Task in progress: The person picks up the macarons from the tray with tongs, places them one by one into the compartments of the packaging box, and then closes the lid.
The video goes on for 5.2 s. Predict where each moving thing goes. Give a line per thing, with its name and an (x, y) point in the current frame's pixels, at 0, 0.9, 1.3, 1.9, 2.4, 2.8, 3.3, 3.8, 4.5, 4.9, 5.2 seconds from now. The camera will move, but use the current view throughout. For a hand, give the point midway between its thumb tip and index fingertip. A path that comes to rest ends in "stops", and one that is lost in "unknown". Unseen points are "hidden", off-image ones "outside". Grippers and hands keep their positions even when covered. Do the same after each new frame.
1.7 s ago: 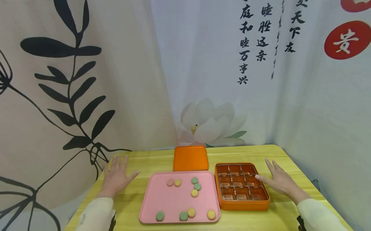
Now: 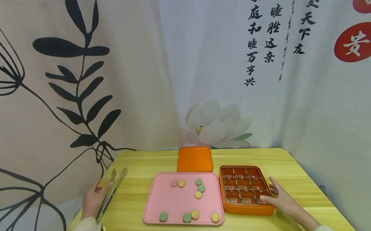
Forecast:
metal tongs: (111, 191) (112, 190) (112, 189) (112, 189) (115, 181) (124, 176) (134, 175) (146, 182) (155, 190) stops
left hand: (102, 181) (105, 191) (107, 193) (108, 194) (110, 187) (118, 182) (127, 180) (138, 188) (146, 195) stops

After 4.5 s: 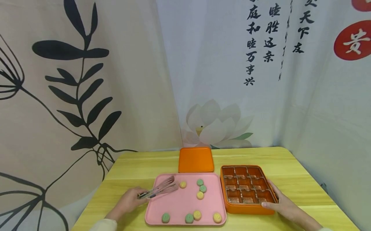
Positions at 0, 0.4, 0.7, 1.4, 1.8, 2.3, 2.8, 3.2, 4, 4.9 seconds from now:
metal tongs: (157, 191) (158, 190) (159, 191) (165, 184) (181, 179) (211, 187) (219, 190) (209, 183) (172, 175) (164, 186)
pink macaron: (175, 184) (175, 184) (175, 184) (183, 177) (199, 173) (230, 185) (234, 201) stops
left hand: (148, 196) (149, 196) (148, 196) (155, 189) (171, 186) (197, 193) (204, 196) (197, 189) (163, 179) (153, 191)

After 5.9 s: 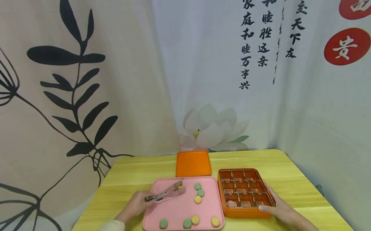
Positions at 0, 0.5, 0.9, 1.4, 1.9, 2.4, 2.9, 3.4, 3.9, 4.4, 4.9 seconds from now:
metal tongs: (165, 194) (165, 193) (164, 191) (170, 187) (185, 183) (202, 183) (220, 189) (229, 193) (225, 185) (213, 177) (198, 183)
yellow macaron: (180, 187) (180, 186) (180, 184) (186, 180) (201, 178) (219, 179) (238, 186) (246, 205) stops
left hand: (154, 200) (155, 199) (154, 198) (160, 194) (173, 190) (189, 189) (207, 195) (214, 199) (210, 192) (200, 183) (186, 189)

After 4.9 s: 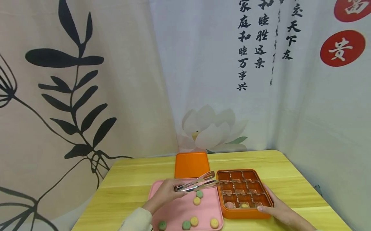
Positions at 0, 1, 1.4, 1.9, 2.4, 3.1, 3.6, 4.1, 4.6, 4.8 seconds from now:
metal tongs: (196, 185) (179, 196) (177, 201) (178, 203) (178, 203) (178, 202) (185, 196) (201, 191) (217, 189) (224, 189)
yellow macaron: (197, 201) (197, 201) (197, 201) (197, 201) (196, 199) (196, 197) (202, 192) (218, 187) (235, 185) (242, 186)
left hand: (184, 191) (167, 201) (165, 206) (166, 208) (167, 208) (166, 207) (174, 201) (188, 196) (203, 194) (210, 195)

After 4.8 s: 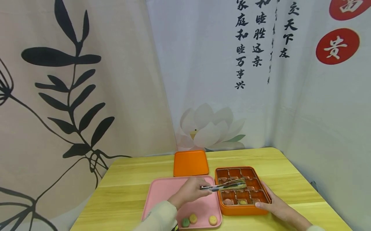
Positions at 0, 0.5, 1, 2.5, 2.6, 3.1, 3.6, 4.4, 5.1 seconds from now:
metal tongs: (223, 187) (238, 190) (236, 188) (184, 181) (183, 181) (179, 181) (176, 183) (174, 185) (176, 189)
yellow macaron: (241, 184) (256, 189) (257, 202) stops
left hand: (208, 193) (223, 193) (221, 191) (174, 187) (173, 187) (169, 187) (166, 189) (163, 193) (165, 195)

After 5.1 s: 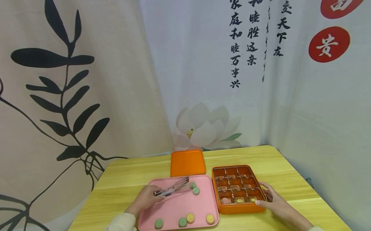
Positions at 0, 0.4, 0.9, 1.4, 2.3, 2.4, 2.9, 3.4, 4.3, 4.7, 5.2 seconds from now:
metal tongs: (173, 189) (177, 188) (177, 188) (179, 183) (206, 181) (206, 181) (207, 182) (202, 180) (187, 180) (180, 185) (178, 189)
green macaron: (192, 185) (192, 185) (192, 183) (194, 177) (221, 178) (221, 178) (223, 189) stops
left hand: (162, 195) (166, 195) (166, 195) (168, 190) (194, 188) (194, 189) (194, 189) (190, 186) (176, 185) (168, 192) (166, 196)

